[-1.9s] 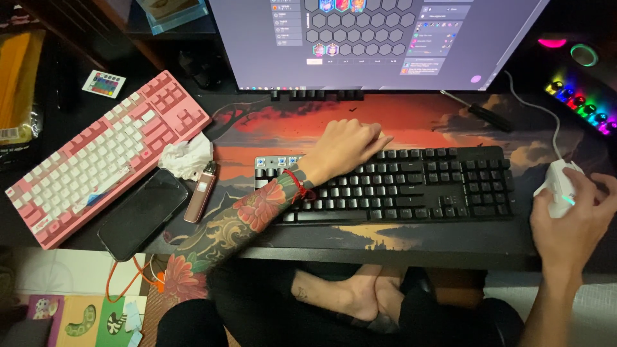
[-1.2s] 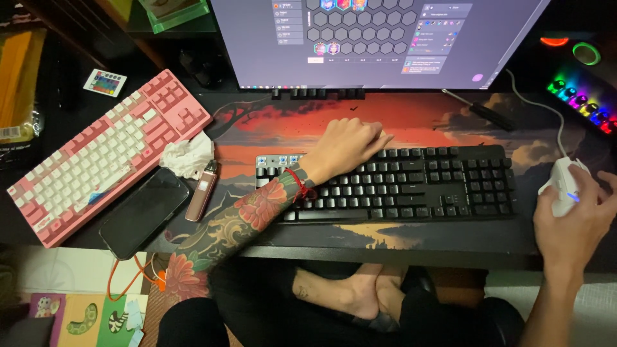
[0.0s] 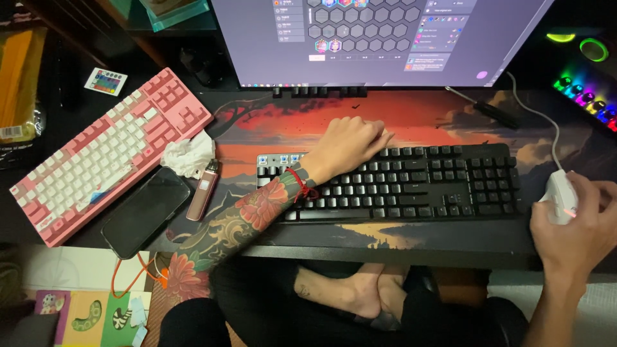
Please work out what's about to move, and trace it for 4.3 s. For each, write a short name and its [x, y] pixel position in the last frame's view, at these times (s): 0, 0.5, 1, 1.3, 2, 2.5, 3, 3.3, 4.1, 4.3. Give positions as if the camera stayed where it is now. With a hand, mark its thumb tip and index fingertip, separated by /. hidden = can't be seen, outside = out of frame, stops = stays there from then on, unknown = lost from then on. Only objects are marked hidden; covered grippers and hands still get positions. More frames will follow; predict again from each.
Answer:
white wired mouse: [561, 197] [558, 195] [557, 195] [557, 195] [562, 194] [562, 194] [564, 187] [565, 184] [560, 187] [562, 188]
right hand: [553, 204]/[571, 175] [551, 203]/[570, 175] [550, 203]/[568, 174] [551, 203]/[571, 174] [553, 201]/[574, 176] [554, 200]/[575, 175] [552, 193]/[573, 170] [553, 190]/[573, 167] [552, 196]/[568, 173] [550, 195]/[567, 174]

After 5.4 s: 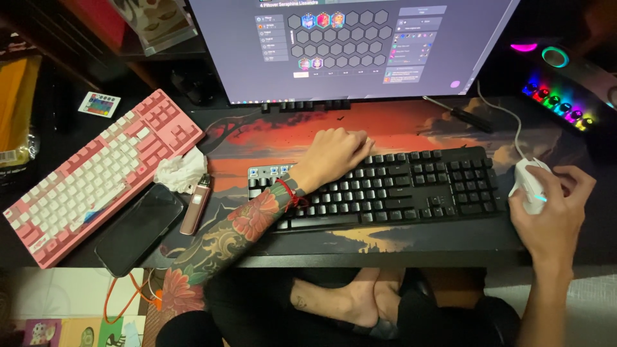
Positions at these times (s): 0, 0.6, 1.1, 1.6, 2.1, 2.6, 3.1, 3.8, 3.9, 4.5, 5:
left hand: [369, 142]/[354, 148] [368, 142]/[354, 147] [367, 142]/[353, 148] [366, 131]/[346, 152] [357, 140]/[348, 130] [356, 139]/[356, 117] [357, 142]/[354, 110] [356, 140]/[360, 109] [357, 141]/[359, 103] [358, 139]/[361, 115] [357, 141]/[361, 84]
right hand: [522, 193]/[531, 172] [524, 195]/[533, 173] [523, 195]/[532, 172] [518, 194]/[527, 172] [516, 189]/[527, 165] [517, 191]/[529, 165] [521, 193]/[535, 166] [527, 195]/[535, 171] [527, 196]/[537, 169] [527, 190]/[540, 167] [397, 146]/[390, 121]

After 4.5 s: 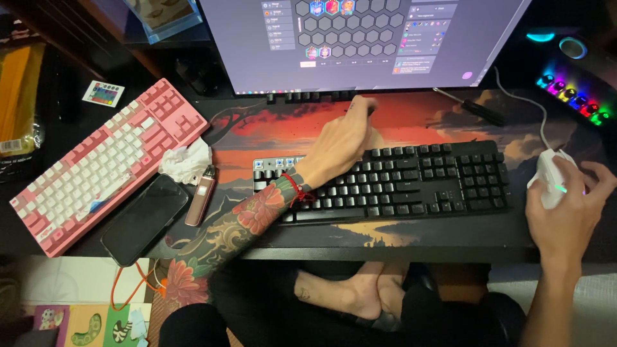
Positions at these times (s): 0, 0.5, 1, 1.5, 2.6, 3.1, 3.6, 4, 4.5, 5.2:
black keycap: [370, 110] [374, 110] [367, 114] [372, 93] [363, 93] [358, 95] stops
left hand: [365, 129]/[369, 104] [364, 131]/[371, 71] [350, 144]/[361, 75] [293, 152]/[308, 103] [239, 191]/[238, 176] [249, 195]/[242, 177] [258, 191]/[243, 164] [261, 190]/[248, 163] stops
right hand: [540, 185]/[556, 161] [406, 137]/[400, 111] [376, 125]/[370, 106] [375, 103]/[373, 89] [367, 100]/[364, 88] [460, 109]/[461, 110] [536, 181]/[556, 154] stops

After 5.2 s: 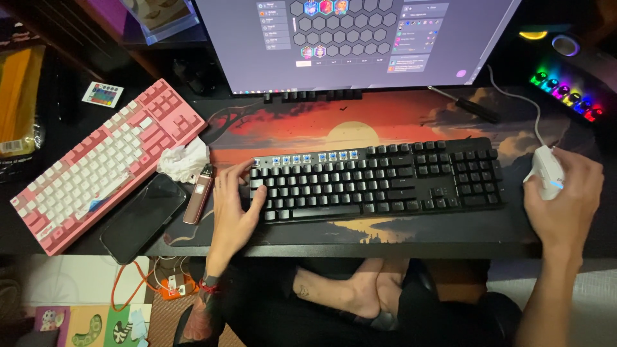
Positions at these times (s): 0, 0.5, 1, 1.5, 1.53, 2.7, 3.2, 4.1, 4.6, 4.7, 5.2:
white wired mouse: [547, 173] [547, 173] [548, 172] [542, 176] [542, 176] [539, 177] [541, 177] [535, 176] stops
right hand: [538, 178]/[557, 153] [539, 179]/[556, 154] [537, 178]/[558, 153] [533, 183]/[549, 155] [532, 184]/[547, 155] [531, 183]/[549, 156] [534, 183]/[550, 156] [529, 183]/[545, 156] [525, 180]/[542, 155] stops

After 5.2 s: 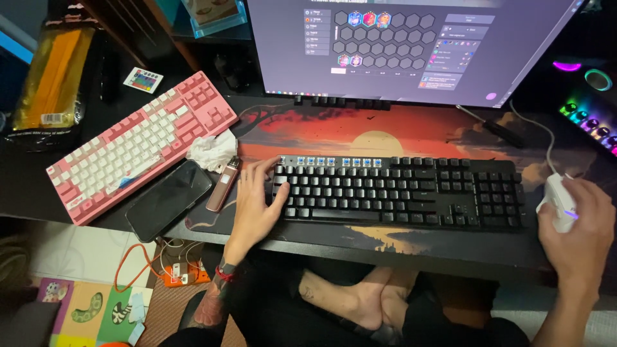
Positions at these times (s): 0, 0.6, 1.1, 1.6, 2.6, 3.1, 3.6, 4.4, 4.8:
white wired mouse: [560, 201] [565, 203] [565, 203] [558, 203] [558, 202] [568, 204] [574, 208] [567, 206] [564, 206]
left hand: [287, 187]/[278, 158] [287, 186]/[279, 158] [287, 186]/[279, 158] [287, 187]/[279, 158] [359, 328]/[347, 330] [322, 315]/[323, 316] [315, 327]/[320, 320] [334, 320]/[336, 316] [335, 325]/[335, 325]
right hand: [550, 208]/[567, 182] [559, 207]/[576, 184] [558, 207]/[575, 183] [550, 210]/[563, 184] [549, 210]/[564, 184] [560, 209]/[576, 185] [565, 212]/[585, 186] [559, 210]/[577, 184] [557, 211]/[576, 184]

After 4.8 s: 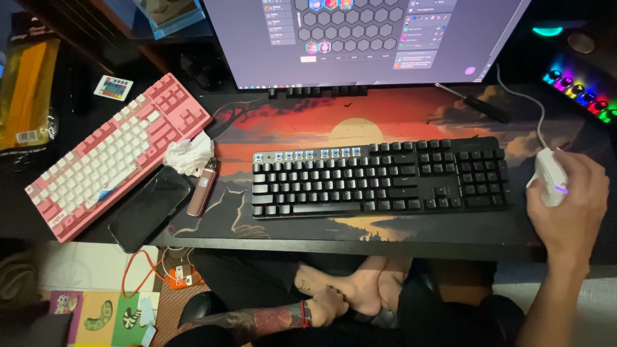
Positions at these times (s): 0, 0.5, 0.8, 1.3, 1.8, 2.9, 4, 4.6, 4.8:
white wired mouse: [550, 176] [550, 176] [552, 178] [566, 178] stops
black keycap: [375, 147] [375, 147] [375, 147] [375, 147] [375, 147] [367, 149] [372, 123] [378, 97] [377, 100]
left hand: [337, 311]/[337, 310] [340, 306]/[338, 305] [351, 307]/[347, 304] [341, 308]/[340, 307] [319, 270]/[323, 273] [267, 175]/[266, 158] stops
right hand: [542, 183]/[560, 154] [542, 182]/[560, 154] [542, 185]/[560, 158] [557, 185]/[576, 159] [471, 155]/[465, 138] [367, 164]/[373, 146] [377, 129]/[374, 119] [377, 102]/[379, 94] [382, 104]/[376, 96]

